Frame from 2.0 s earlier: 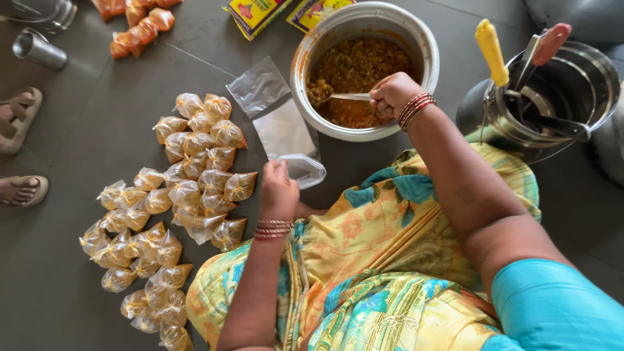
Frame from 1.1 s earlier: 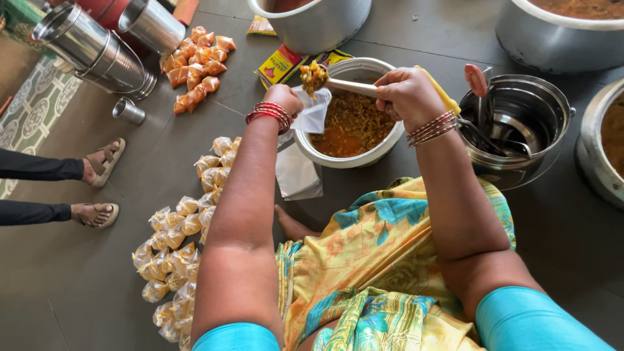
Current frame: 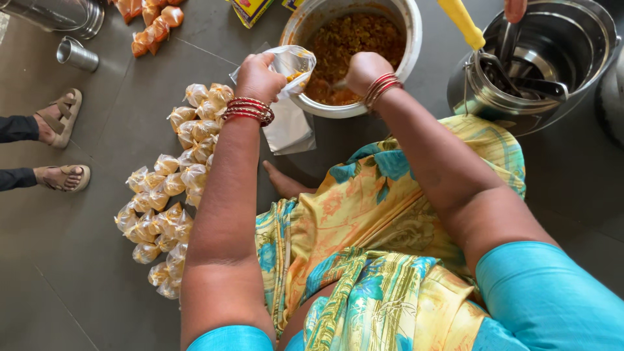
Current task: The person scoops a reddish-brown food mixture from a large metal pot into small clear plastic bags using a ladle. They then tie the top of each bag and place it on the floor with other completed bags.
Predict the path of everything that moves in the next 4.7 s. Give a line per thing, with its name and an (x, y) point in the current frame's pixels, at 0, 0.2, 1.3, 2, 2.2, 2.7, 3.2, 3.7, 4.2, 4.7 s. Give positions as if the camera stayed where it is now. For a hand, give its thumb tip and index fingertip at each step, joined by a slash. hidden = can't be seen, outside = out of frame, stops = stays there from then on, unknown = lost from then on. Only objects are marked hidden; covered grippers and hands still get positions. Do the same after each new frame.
metal ladle: (340, 85) (343, 87) (325, 25) (367, 91) (360, 91) (380, 72) stops
clear plastic food bag: (293, 70) (291, 71) (302, 49) (290, 87) (294, 97) (299, 119) (304, 149) (291, 156) (286, 148) (291, 151)
left hand: (281, 79)/(275, 54) (280, 81)/(276, 57) (291, 56)/(289, 37) (281, 99)/(272, 69) (286, 111)/(276, 81) (291, 130)/(282, 104) (289, 154)/(285, 143) (286, 152)/(283, 146) (278, 149)/(276, 147) (283, 157)/(280, 150)
right hand: (357, 76)/(362, 80) (359, 74)/(365, 85) (365, 24)/(364, 22) (387, 65)/(391, 64) (376, 76)/(380, 76) (312, 107)/(316, 106) (316, 127)/(318, 125) (297, 156)/(300, 144) (300, 136)/(299, 129) (303, 143)/(300, 133)

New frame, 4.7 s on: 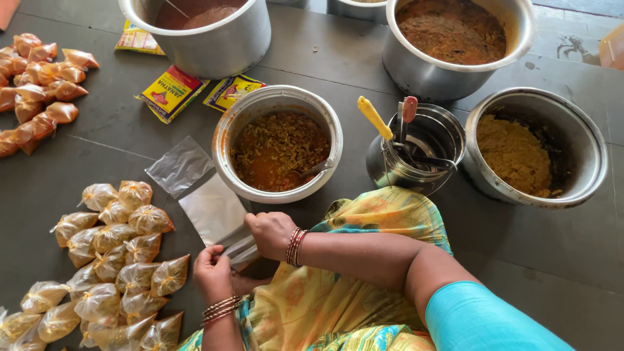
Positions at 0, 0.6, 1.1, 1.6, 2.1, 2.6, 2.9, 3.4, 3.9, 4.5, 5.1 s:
clear plastic food bag: (240, 249) (241, 245) (242, 251) (245, 248) (243, 245) (254, 250) (257, 258) (248, 267) (231, 242) (187, 258) (213, 216)
left hand: (226, 256)/(222, 248) (227, 250)/(224, 246) (224, 258)/(222, 248) (229, 262)/(232, 249) (238, 258)/(230, 243) (238, 254)/(228, 260) (236, 268)/(235, 276) (221, 260)/(224, 268) (187, 241)/(194, 240) (179, 231)/(184, 231) (202, 234)/(206, 243)
right hand: (257, 240)/(253, 230) (255, 234)/(251, 229) (257, 236)/(250, 230) (262, 232)/(256, 224) (266, 246)/(251, 232) (271, 233)/(273, 229) (270, 245)/(280, 238) (256, 252)/(269, 254) (214, 237)/(226, 236) (234, 227)/(240, 222) (258, 221)/(261, 220)

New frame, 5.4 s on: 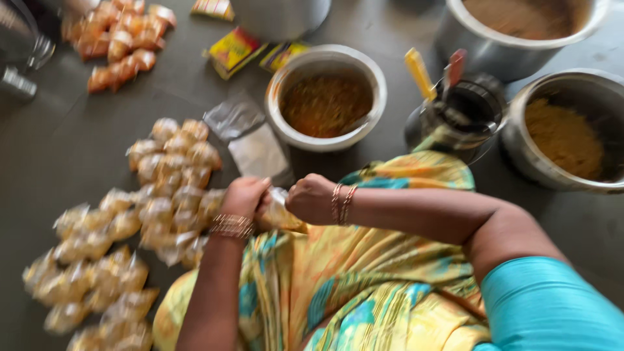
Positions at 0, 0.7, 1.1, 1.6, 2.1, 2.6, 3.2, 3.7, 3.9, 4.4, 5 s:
clear plastic food bag: (280, 210) (299, 231) (296, 230) (323, 227) (305, 211) (305, 196) (298, 206) (295, 211) (295, 206) (313, 231) (306, 227)
left hand: (268, 179)/(268, 192) (283, 213)/(285, 219) (294, 220)/(294, 215) (310, 216)/(307, 208) (299, 206)/(297, 205) (302, 213)/(303, 211) (294, 216)/(289, 209) (289, 210)/(284, 211) (292, 210)/(291, 214) (293, 215)/(297, 214) (299, 221)/(296, 217)
right hand: (304, 202)/(310, 201) (301, 223)/(294, 219) (297, 213)/(292, 212) (306, 208)/(303, 210) (311, 191)/(312, 188) (310, 211)/(315, 207) (302, 225)/(302, 222) (302, 228)/(306, 225) (303, 237)/(301, 232) (304, 210)/(306, 208) (307, 217)/(304, 213)

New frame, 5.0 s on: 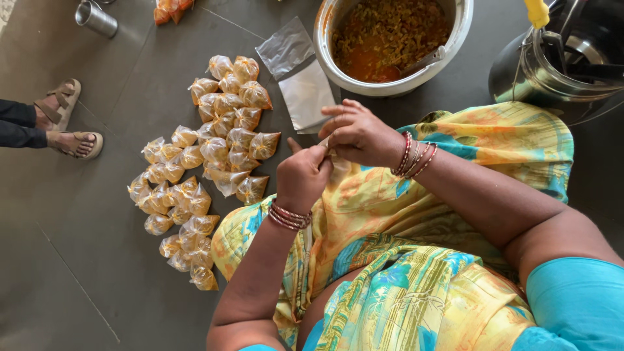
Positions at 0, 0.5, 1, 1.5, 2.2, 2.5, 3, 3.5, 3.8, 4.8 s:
clear plastic food bag: (336, 164) (329, 151) (362, 180) (343, 176) (348, 180) (343, 175) (333, 156) (324, 158) (305, 142) (209, 152)
left hand: (330, 157)/(327, 153) (332, 154)/(329, 145) (344, 178)/(345, 166) (317, 165)/(321, 166) (329, 168)/(329, 169) (332, 172)/(334, 168) (327, 171)/(323, 171) (331, 156)/(334, 156) (287, 153)/(290, 148) (244, 156)/(242, 156)
right hand: (337, 153)/(334, 149) (338, 147)/(333, 144) (338, 174)/(330, 172) (336, 174)/(337, 167) (340, 174)/(341, 166) (345, 175)/(346, 170) (343, 186)/(343, 178) (343, 158)/(346, 155) (347, 143)/(346, 137) (355, 153)/(350, 147)

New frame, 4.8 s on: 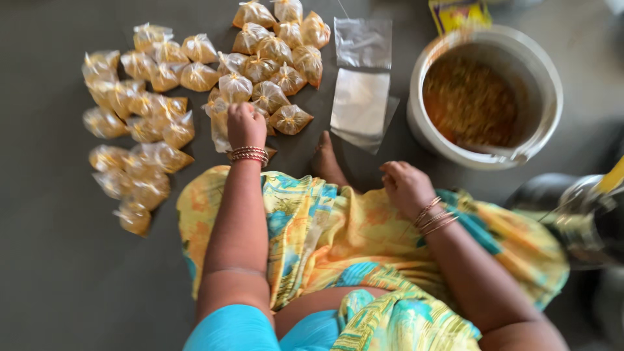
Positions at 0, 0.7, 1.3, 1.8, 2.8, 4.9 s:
clear plastic food bag: (235, 88) (254, 81) (253, 87) stops
tied bag of curry: (308, 62) (308, 62) (308, 62) (317, 17) hidden hidden
left hand: (254, 111)/(252, 109) (272, 98)/(239, 94) (274, 102)/(245, 98) (282, 106)/(250, 100) (290, 104)/(255, 96) (286, 123)/(242, 107)
right hand: (385, 177)/(383, 168) (341, 69)/(327, 52) (280, 47)/(307, 25) (289, 35)/(313, 28) unknown

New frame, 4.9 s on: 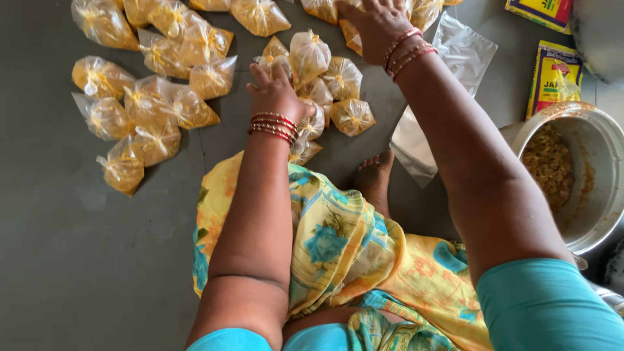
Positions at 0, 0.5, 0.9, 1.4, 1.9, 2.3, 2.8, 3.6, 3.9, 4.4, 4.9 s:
clear plastic food bag: (308, 56) (308, 56) (315, 52) (316, 48) (333, 4) (337, 3) hidden hidden hidden hidden hidden
empty clear plastic bag: hidden hidden hidden hidden hidden hidden hidden (419, 111) (419, 111) (410, 141) (390, 199)
tied bag of curry: (352, 117) (352, 117) (352, 117) (352, 117) (352, 117) (352, 117) (363, 79) (359, 74) stops
tied bag of curry: (342, 78) (342, 78) (346, 74) (350, 71) (366, 62) (378, 55) (393, 46) stops
tied bag of curry: (273, 59) (267, 63) (271, 64) (277, 61) (304, 18) (329, 35) stops
left hand: (314, 109)/(276, 62) (306, 123)/(271, 67) (306, 119)/(270, 64) (310, 124)/(293, 64) (316, 38)/(310, 23) (335, 52)/(347, 26) (288, 93)/(273, 73) (350, 147)/(341, 137) (354, 151)/(350, 144) (363, 154)/(358, 150) (397, 182)/(399, 157)

